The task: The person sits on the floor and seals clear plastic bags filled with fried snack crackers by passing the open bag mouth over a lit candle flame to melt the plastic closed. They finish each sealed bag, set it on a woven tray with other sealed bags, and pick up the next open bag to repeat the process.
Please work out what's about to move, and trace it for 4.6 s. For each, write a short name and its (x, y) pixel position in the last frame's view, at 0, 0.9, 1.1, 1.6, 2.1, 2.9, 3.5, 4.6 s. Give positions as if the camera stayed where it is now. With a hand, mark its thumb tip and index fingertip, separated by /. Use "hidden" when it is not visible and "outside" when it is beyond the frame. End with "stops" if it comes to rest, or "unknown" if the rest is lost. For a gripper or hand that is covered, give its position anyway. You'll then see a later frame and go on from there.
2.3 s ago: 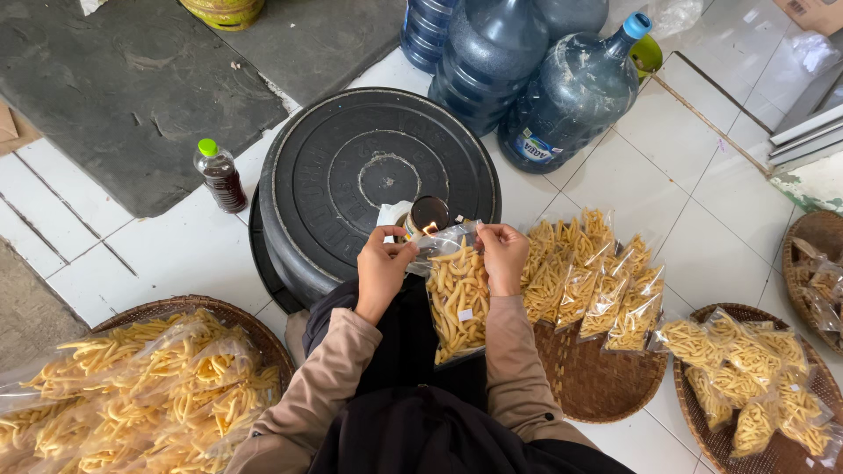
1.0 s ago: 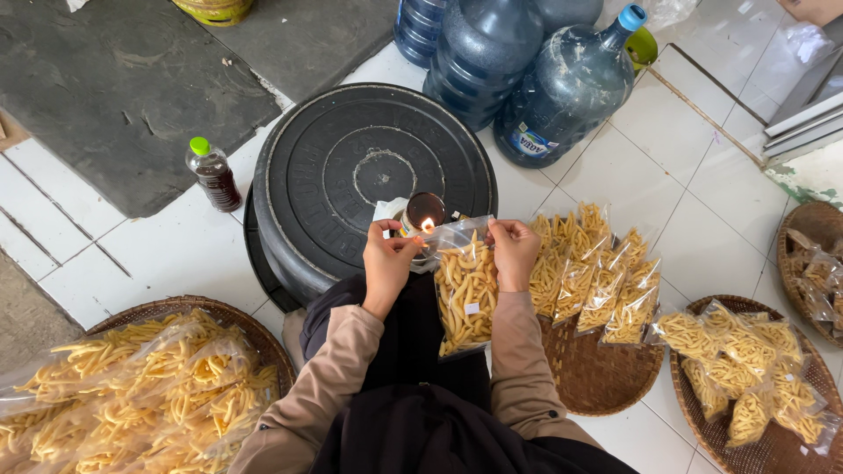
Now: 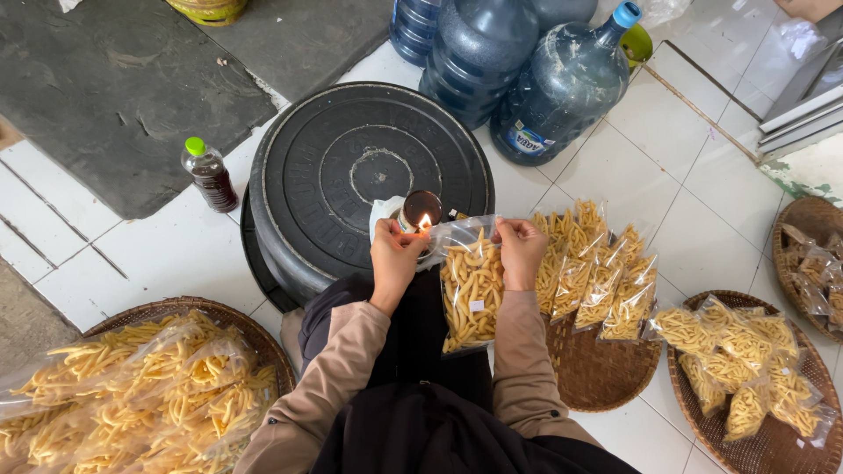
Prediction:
clear bag of crackers with white label: (470, 287) (478, 283) (477, 282) (474, 283) (465, 281) (449, 287) (439, 293) (405, 344)
left hand: (425, 233)/(401, 231) (431, 231)/(405, 228) (427, 233)/(402, 230) (422, 235)/(396, 236) (411, 237)/(384, 239) (392, 247)/(369, 248) (380, 255)/(357, 255) (380, 310)/(355, 319)
right hand: (499, 218)/(499, 223) (509, 214)/(509, 219) (506, 211)/(506, 217) (498, 211)/(500, 216) (485, 209)/(487, 215) (465, 212)/(465, 217) (452, 218)/(454, 222) (401, 357)/(400, 293)

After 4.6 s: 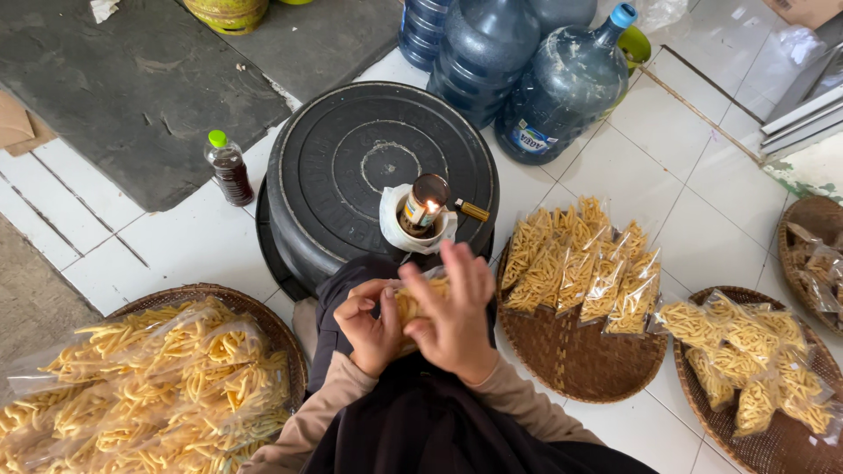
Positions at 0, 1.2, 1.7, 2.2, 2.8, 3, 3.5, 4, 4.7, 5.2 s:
clear bag of crackers with white label: (415, 305) (502, 357) (719, 379) (726, 401) stops
clear bag of stick crackers: (540, 274) (540, 274) (540, 274) (542, 276) (531, 283) (514, 305) (478, 330) (418, 317) (446, 341) (432, 363)
left hand: (390, 293)/(366, 301) (504, 303)/(495, 288) (438, 307)/(433, 297) (439, 318)/(433, 314) (514, 331)/(484, 265) (486, 352)/(484, 287) (433, 321)/(446, 289) (377, 313)/(383, 272) (403, 289)/(412, 272) (470, 312)/(480, 315)
right hand: (411, 326)/(410, 267) (551, 334)/(527, 328) (707, 365)/(705, 369) (537, 247)/(571, 249) (527, 311)/(530, 306) (593, 334)/(581, 294) (469, 328)/(451, 302) (423, 323)/(410, 296) (499, 311)/(437, 280) (456, 286)/(449, 281)

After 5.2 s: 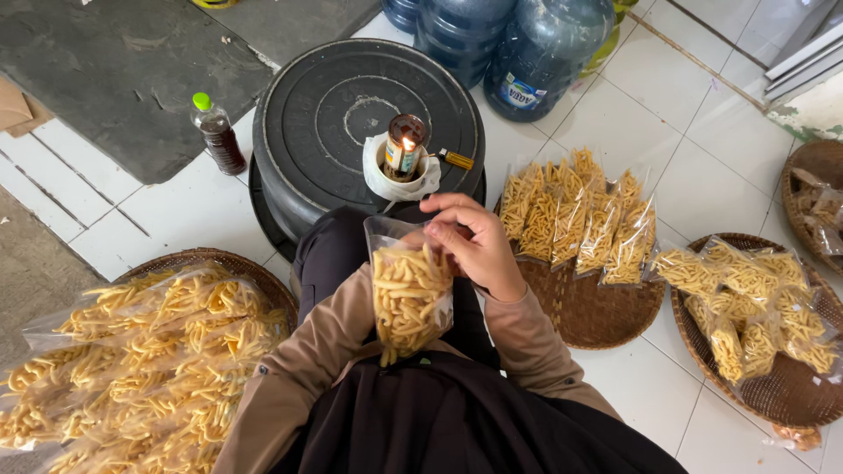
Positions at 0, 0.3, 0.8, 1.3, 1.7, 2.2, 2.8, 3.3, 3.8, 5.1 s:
clear bag of stick crackers: (410, 290) (425, 262) (417, 277) (419, 275) (424, 285) (429, 289) (435, 292) (432, 287) (421, 287) (427, 241)
left hand: (454, 254)/(466, 259) (396, 262)/(416, 223) (389, 248)/(402, 245) (396, 249)/(394, 244) (415, 263)/(404, 246) (425, 271)/(423, 253) (413, 263)/(427, 263) (418, 262)/(430, 253) (391, 250)/(405, 247) (400, 229)/(402, 223)
right hand: (437, 227)/(432, 224) (469, 219)/(464, 223) (466, 232)/(458, 225) (467, 235)/(466, 222) (460, 244)/(454, 244) (467, 247)/(460, 248) (467, 272)/(443, 267) (481, 259)/(453, 257) (461, 237)/(452, 236) (494, 212)/(496, 213)

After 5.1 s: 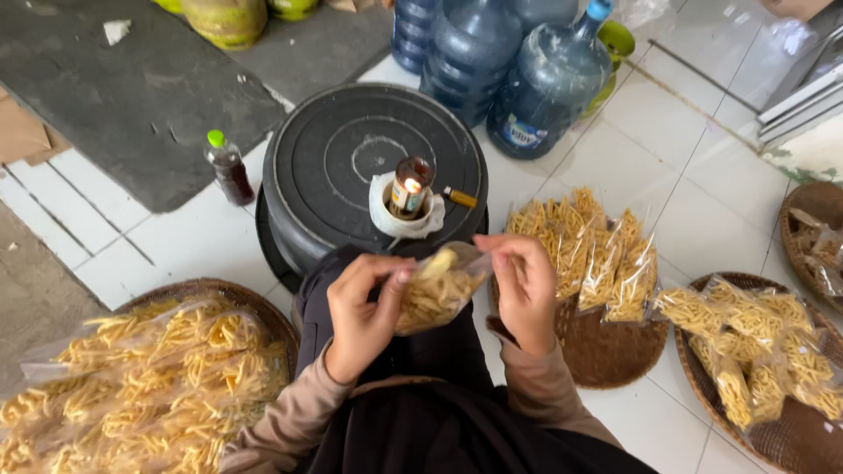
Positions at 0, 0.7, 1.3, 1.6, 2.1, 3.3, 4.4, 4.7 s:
clear bag of stick crackers: (435, 290) (425, 290) (404, 318) (414, 324) (416, 324) (419, 326) (422, 337) (418, 343)
left hand: (405, 269)/(407, 263) (384, 275)/(379, 276) (365, 270)/(378, 256) (391, 283)/(389, 259) (377, 272)/(360, 271) (393, 293)/(398, 286) (415, 302)/(415, 301) (414, 314)/(416, 311)
right hand: (498, 253)/(499, 254) (480, 259)/(483, 259) (475, 249)/(471, 232) (438, 261)/(417, 260) (452, 270)/(448, 255) (448, 299)/(457, 290) (425, 309)/(430, 304) (439, 308)/(432, 312)

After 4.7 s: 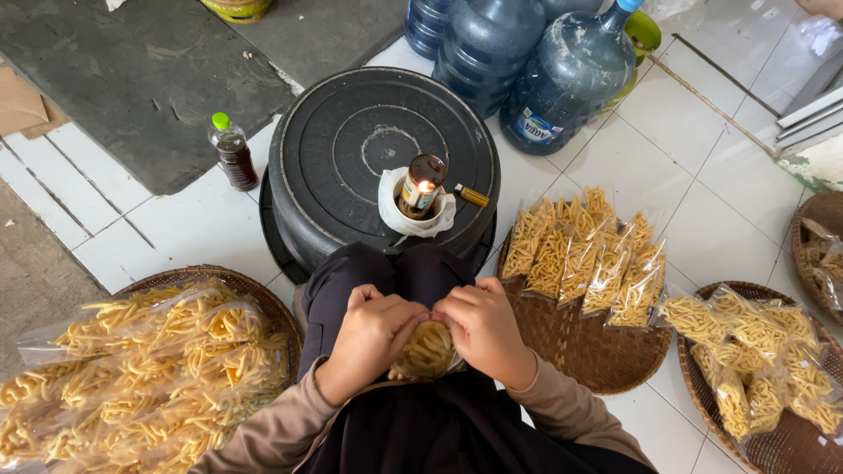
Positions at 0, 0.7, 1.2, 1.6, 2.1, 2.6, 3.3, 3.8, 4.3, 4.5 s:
clear bag of stick crackers: (424, 348) (437, 353) (435, 331) (436, 322) (439, 303) (436, 302) (431, 293) (432, 292) stops
left hand: (421, 319)/(423, 316) (436, 333)/(427, 327) (421, 300)/(413, 302) (431, 271)/(427, 271) (422, 244)/(421, 245) (419, 240)/(418, 240) (417, 226)/(414, 234) stops
right hand: (446, 312)/(440, 317) (457, 323)/(447, 328) (449, 278)/(451, 283) (442, 263)/(442, 267) (452, 235)/(439, 234) (439, 238)/(432, 236) (437, 218)/(435, 222) stops

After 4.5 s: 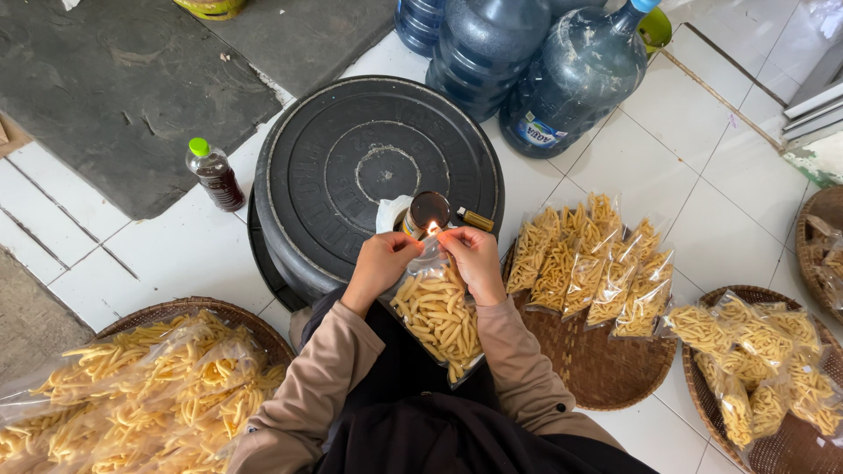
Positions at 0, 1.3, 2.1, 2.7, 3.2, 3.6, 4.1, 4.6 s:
clear bag of stick crackers: (439, 313) (444, 299) (453, 290) (458, 284) (461, 282) (463, 279) stops
left hand: (420, 245)/(416, 251) (418, 247)/(412, 247) (416, 247)/(412, 248) (416, 245)/(410, 246) (415, 243)/(411, 241) (415, 240)/(412, 240) (418, 235)/(418, 235) (422, 233)/(419, 232)
right hand: (443, 236)/(440, 237) (456, 223)/(455, 225) (469, 216)/(468, 218) (476, 211)/(474, 214) (481, 209)/(479, 212) (487, 208)/(484, 211) (491, 208)/(488, 211) (496, 206)/(493, 210)

